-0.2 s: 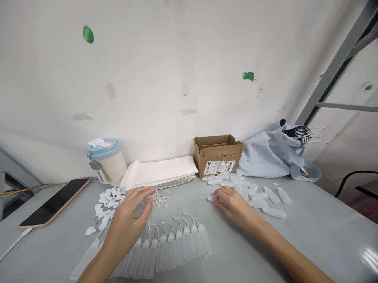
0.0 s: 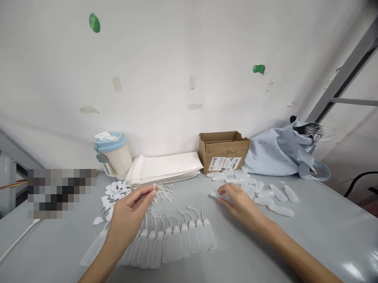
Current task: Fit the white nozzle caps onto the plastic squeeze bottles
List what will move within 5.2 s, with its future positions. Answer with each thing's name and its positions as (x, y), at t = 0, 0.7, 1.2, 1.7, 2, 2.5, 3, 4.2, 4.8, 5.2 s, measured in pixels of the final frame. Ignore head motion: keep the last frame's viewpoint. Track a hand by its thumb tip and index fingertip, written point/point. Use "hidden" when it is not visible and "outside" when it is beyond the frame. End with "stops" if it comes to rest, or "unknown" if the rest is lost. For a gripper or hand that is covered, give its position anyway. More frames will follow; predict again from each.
translucent squeeze bottle: (219, 196) (202, 226) (199, 234) (200, 238) (201, 241) (203, 236) (203, 238) (218, 234) stops
white nozzle cap: (155, 189) (188, 227) (195, 234) (197, 227) (198, 229) (202, 220) (201, 223) (216, 220) stops
left hand: (156, 192)/(156, 191) (188, 220)/(190, 226) (190, 222)/(193, 229) (194, 231)/(201, 227) (196, 230)/(201, 234) (201, 249)/(200, 217) (199, 243)/(202, 220) (190, 231)/(190, 213) (183, 226)/(185, 210) (181, 223)/(183, 207)
right hand: (222, 198)/(220, 198) (208, 233)/(202, 220) (203, 246)/(195, 225) (201, 240)/(193, 221) (199, 242)/(192, 226) (202, 231)/(198, 225) (204, 238)/(201, 211) (218, 228)/(214, 213) stops

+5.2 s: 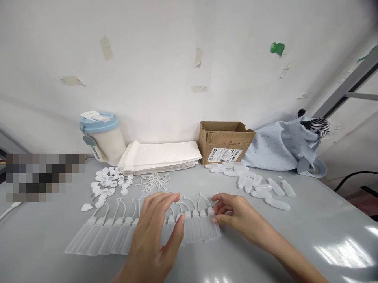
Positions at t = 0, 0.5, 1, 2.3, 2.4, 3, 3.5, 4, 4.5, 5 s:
translucent squeeze bottle: (218, 170) (218, 170) (218, 170) (219, 174) (220, 175) (208, 205) (201, 221) (196, 230) (201, 228) (202, 231)
white nozzle cap: hidden hidden hidden (155, 179) (152, 178) (175, 198) (190, 218) (193, 218) (200, 208) (201, 213)
left hand: (178, 214)/(181, 197) (175, 212)/(178, 196) (147, 192)/(157, 187) (155, 180)/(154, 176) (152, 178)/(150, 175) (174, 195)/(173, 191) (190, 213)/(192, 218) (192, 224)/(200, 223) (197, 235)/(199, 207) (196, 236)/(200, 212)
right hand: (214, 219)/(209, 204) (217, 213)/(211, 201) (228, 192)/(222, 189) (219, 178)/(215, 172) (216, 179)/(214, 173) (207, 204)/(200, 194) (201, 227)/(191, 211) (196, 234)/(187, 213) (199, 224)/(200, 214) (201, 228)/(203, 219)

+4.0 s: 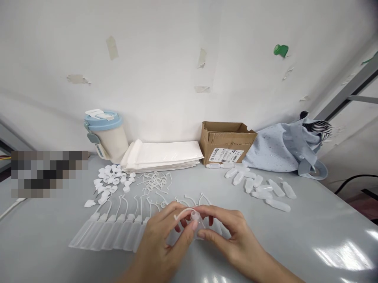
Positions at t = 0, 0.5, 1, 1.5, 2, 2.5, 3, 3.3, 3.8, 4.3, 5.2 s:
translucent squeeze bottle: (200, 226) (204, 224) (205, 229) (225, 219) stops
white nozzle cap: (195, 215) (202, 206) (203, 212) (219, 206) (218, 208) stops
left hand: (194, 221)/(202, 221) (198, 232)/(201, 205) (197, 234)/(201, 210) (194, 226)/(195, 201) (188, 221)/(190, 197) (184, 216)/(187, 194) (182, 214)/(186, 193) (181, 211)/(184, 192) (178, 209)/(180, 190) stops
right hand: (198, 231)/(189, 210) (201, 221)/(202, 212) (202, 225)/(204, 217) (221, 213)/(220, 215) (220, 215)/(219, 219) (221, 215)/(220, 220) (221, 213)/(220, 218) (222, 214)/(222, 218) (224, 210)/(224, 215) (227, 209)/(228, 213) (226, 218)/(223, 212)

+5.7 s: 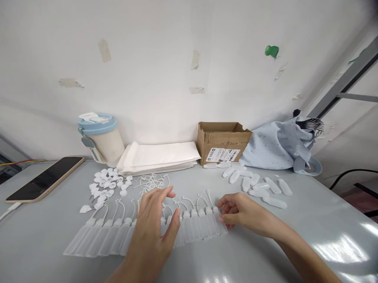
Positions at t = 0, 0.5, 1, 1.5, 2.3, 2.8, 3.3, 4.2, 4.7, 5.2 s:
translucent squeeze bottle: (234, 177) (234, 177) (234, 177) (233, 180) (236, 182) (226, 186) (200, 217) (202, 219) stops
white nozzle cap: hidden hidden hidden hidden hidden (162, 193) (187, 215) (191, 213) (190, 214) (194, 212)
left hand: (175, 208)/(175, 189) (161, 197)/(164, 182) (147, 191)/(152, 190) (159, 201)/(164, 200) (152, 187)/(154, 187) (162, 195)/(163, 198) (183, 215)/(192, 215) (182, 221)/(193, 217) (184, 216)/(187, 221) (184, 223)/(194, 217)
right hand: (221, 219)/(219, 214) (222, 212)/(221, 209) (232, 181)/(227, 178) (234, 182)/(226, 177) (240, 184)/(229, 180) (231, 188)/(222, 185) (203, 221)/(196, 213) (204, 226)/(196, 215) stops

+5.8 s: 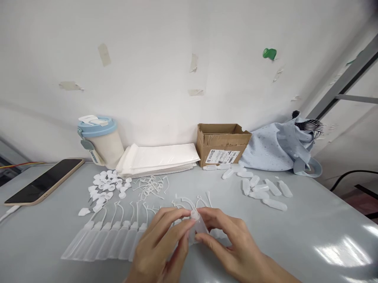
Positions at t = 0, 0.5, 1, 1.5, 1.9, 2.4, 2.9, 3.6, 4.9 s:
translucent squeeze bottle: (201, 227) (201, 226) (223, 200) (228, 216) (227, 222) stops
translucent squeeze bottle: (227, 174) (227, 174) (227, 174) (227, 174) (227, 174) (227, 174) (227, 174) (227, 174) (207, 205)
white nozzle cap: (194, 214) (198, 213) (219, 193) (223, 204) (222, 209) (222, 210) (222, 210) (221, 209) hidden
left hand: (180, 228)/(196, 224) (183, 232)/(197, 230) (179, 226)/(188, 220) (177, 225)/(186, 218) (177, 224)/(186, 218) (177, 224)/(186, 217) (176, 223)/(184, 215) (144, 195)/(156, 191) (175, 206)/(175, 211)
right hand: (201, 235)/(195, 214) (201, 232)/(198, 215) (220, 201)/(222, 199) (225, 210)/(227, 212) (225, 213)/(227, 218) (225, 215)/(226, 223) (224, 210)/(227, 218) (231, 182)/(224, 171) (209, 206)/(205, 195)

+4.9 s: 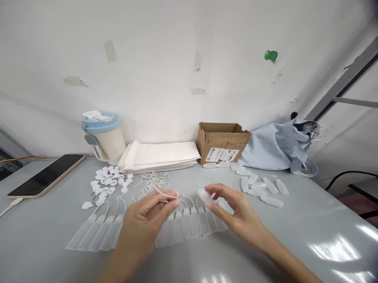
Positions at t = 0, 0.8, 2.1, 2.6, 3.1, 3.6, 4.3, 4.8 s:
translucent squeeze bottle: (208, 200) (201, 220) (195, 228) (198, 225) (197, 224) (214, 201) (236, 199) (234, 206)
white nozzle cap: (177, 197) (193, 215) (192, 212) (196, 208) (197, 208) (212, 189) (230, 189) (227, 197)
left hand: (177, 200)/(177, 205) (191, 216)/(191, 216) (189, 216)/(191, 210) (193, 228)/(197, 204) (191, 227)/(200, 206) (194, 226)/(197, 203) (188, 220)/(192, 201) (185, 219)/(189, 201)
right hand: (210, 201)/(206, 191) (202, 228)/(191, 208) (194, 232)/(193, 217) (200, 225)/(197, 212) (196, 227)/(197, 213) (212, 200)/(214, 195) (234, 197)/(234, 193) (233, 204)/(231, 199)

